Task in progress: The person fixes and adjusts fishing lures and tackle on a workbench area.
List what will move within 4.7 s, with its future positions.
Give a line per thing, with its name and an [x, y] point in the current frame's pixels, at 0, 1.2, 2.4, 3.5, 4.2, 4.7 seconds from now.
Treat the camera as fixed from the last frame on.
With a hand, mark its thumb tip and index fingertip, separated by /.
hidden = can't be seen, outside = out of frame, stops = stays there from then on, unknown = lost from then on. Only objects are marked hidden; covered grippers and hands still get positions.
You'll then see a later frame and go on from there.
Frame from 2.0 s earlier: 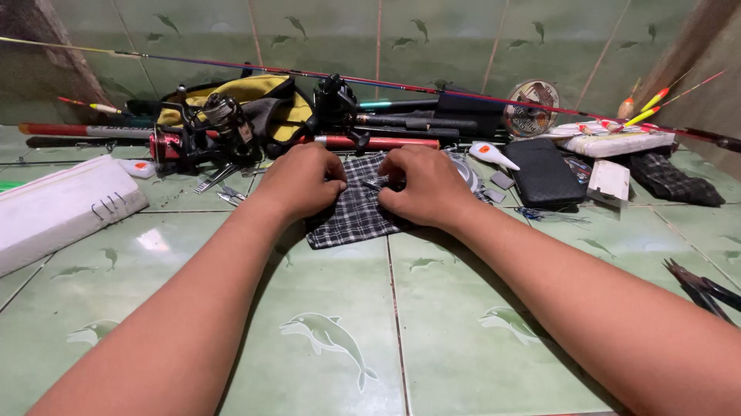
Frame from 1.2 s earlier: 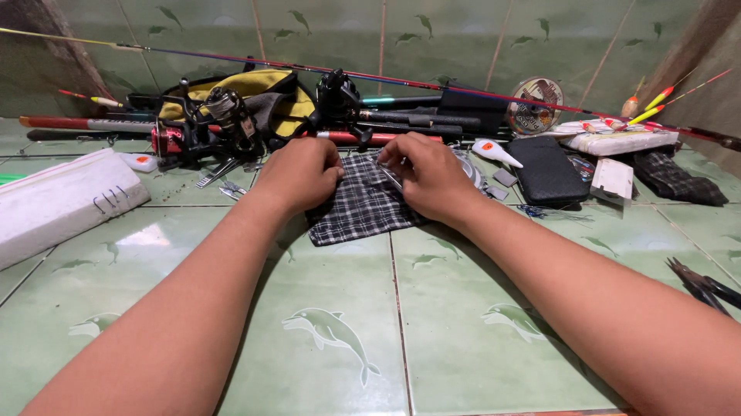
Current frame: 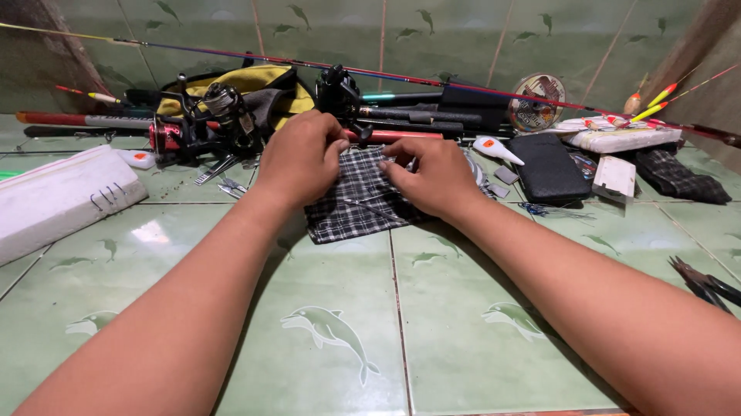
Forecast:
thin fishing line: hidden hidden [391, 177] [389, 180] [388, 179] [384, 151]
left hand: [341, 147]/[337, 145] [303, 134]/[301, 138] [361, 187]/[373, 182] [366, 191]/[373, 186] [368, 190]/[373, 189] [361, 164]/[364, 161]
right hand: [389, 168]/[384, 155] [418, 162]/[430, 155] [408, 139]/[403, 144] [394, 151]/[390, 150] stops

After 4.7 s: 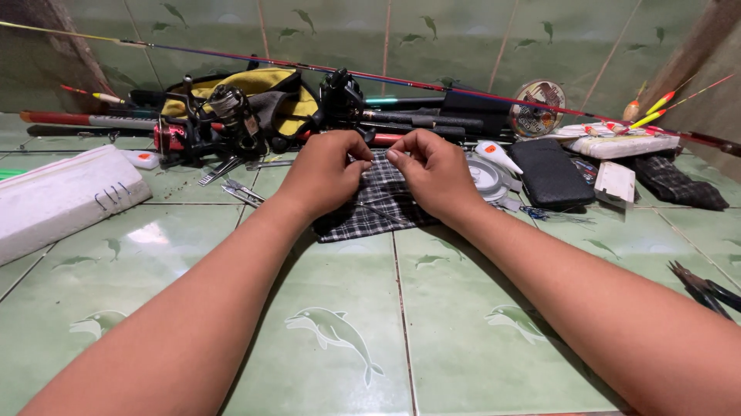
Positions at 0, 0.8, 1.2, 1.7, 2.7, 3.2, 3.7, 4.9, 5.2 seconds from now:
small fishing hook: [369, 163] [384, 144] [387, 146] [374, 134] [375, 137] stops
thin fishing line: [387, 155] [390, 146] [390, 145] [389, 141] [388, 144] [385, 145] [382, 146] [388, 138] [386, 139]
left hand: [364, 167]/[367, 164] [380, 153]/[384, 141] [384, 150]/[387, 147] [369, 135]/[372, 141] [368, 137]/[373, 143] [372, 138]/[377, 143] stops
right hand: [392, 157]/[391, 154] [395, 147]/[394, 148] [392, 144]/[390, 145] [397, 141]/[395, 143] [391, 149]/[393, 146] [386, 151]/[385, 148] [386, 151]/[384, 145] [395, 139]/[397, 137] [392, 145]/[392, 141]

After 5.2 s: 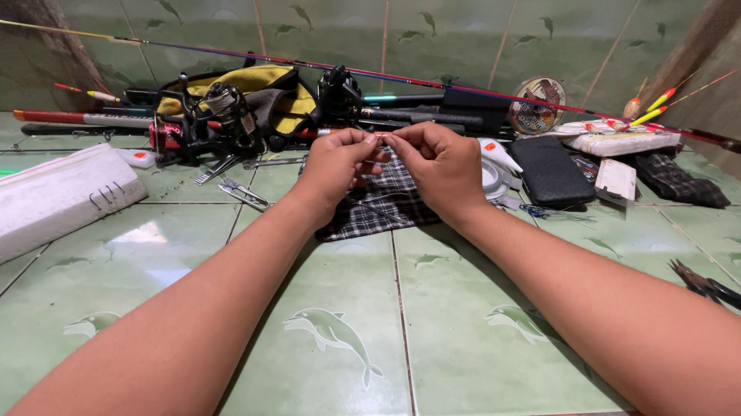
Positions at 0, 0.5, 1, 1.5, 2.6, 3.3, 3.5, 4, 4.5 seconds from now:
right hand: [392, 142]/[392, 138] [389, 144]/[388, 139] [392, 144]/[392, 139] [393, 143]/[393, 140] [384, 143]/[384, 136] [397, 144]/[390, 143] [394, 142]/[387, 140] [406, 134]/[399, 134] [407, 133]/[403, 136]

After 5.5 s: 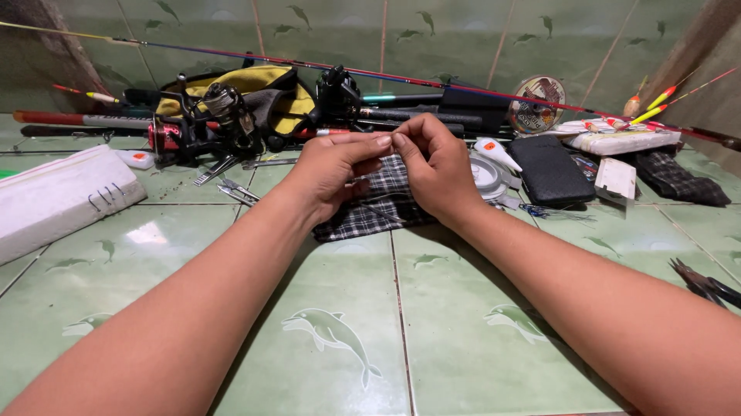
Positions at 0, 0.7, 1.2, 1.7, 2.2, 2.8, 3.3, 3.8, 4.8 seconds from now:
small fishing hook: [390, 139] [368, 133] [366, 134] [364, 132] [363, 131] [362, 130] [368, 130] [371, 133] [374, 134]
thin fishing line: [394, 136] [393, 131] [395, 131] [388, 137] [385, 140] [374, 151] [382, 137] stops
left hand: [388, 142]/[382, 138] [364, 136]/[366, 138] [359, 138]/[361, 142] [356, 136]/[361, 139] [355, 135]/[361, 139] [355, 130]/[359, 133] [364, 133]/[368, 138] [369, 136]/[373, 138] [373, 132]/[376, 136]
right hand: [404, 135]/[398, 139] [421, 126]/[415, 133] [426, 130]/[420, 133] [413, 133]/[426, 97] [411, 143]/[407, 124] [394, 166]/[378, 164] [393, 161]/[394, 129] [389, 159]/[388, 143] [389, 136]/[388, 138]

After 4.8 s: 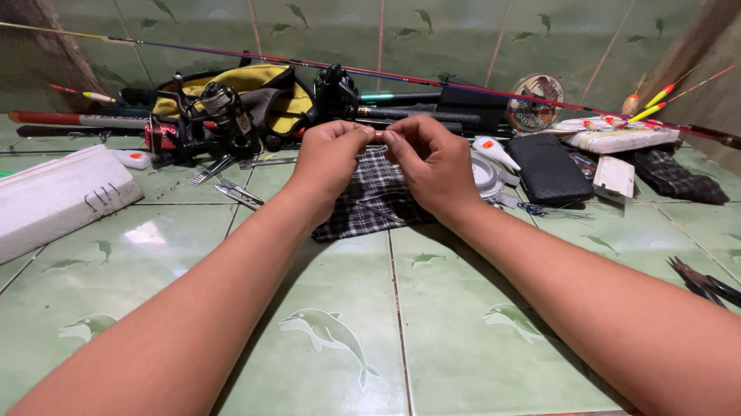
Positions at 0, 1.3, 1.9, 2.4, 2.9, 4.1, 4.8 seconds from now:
thin fishing line: [381, 134] [381, 147] [371, 160] [370, 148] [387, 129] [376, 152] [392, 130]
right hand: [387, 134]/[386, 135] [392, 156]/[387, 129] [378, 167]/[385, 115] [372, 149]/[372, 140] [399, 125]/[396, 129] [379, 160]/[381, 124] [406, 126]/[402, 134]

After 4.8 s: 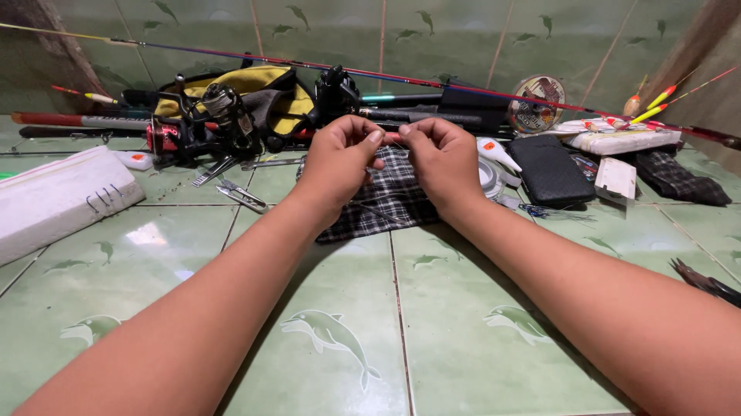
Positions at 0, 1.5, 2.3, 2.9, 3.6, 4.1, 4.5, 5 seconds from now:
thin fishing line: [393, 132] [385, 150] [379, 133] [387, 133] [374, 140] [390, 129] [386, 133] [381, 143]
left hand: [379, 133]/[381, 135] [365, 132]/[368, 135] [366, 129]/[369, 133] [371, 129]/[374, 131] [366, 131]/[367, 136] [372, 125]/[373, 128] [368, 129]/[371, 132] [363, 129]/[366, 134]
right hand: [407, 128]/[403, 136] [392, 157]/[386, 164] [384, 133]/[382, 131] [398, 134]/[398, 127] [372, 147]/[380, 122] [404, 127]/[402, 133] [402, 138]/[396, 132] [386, 155]/[389, 124]

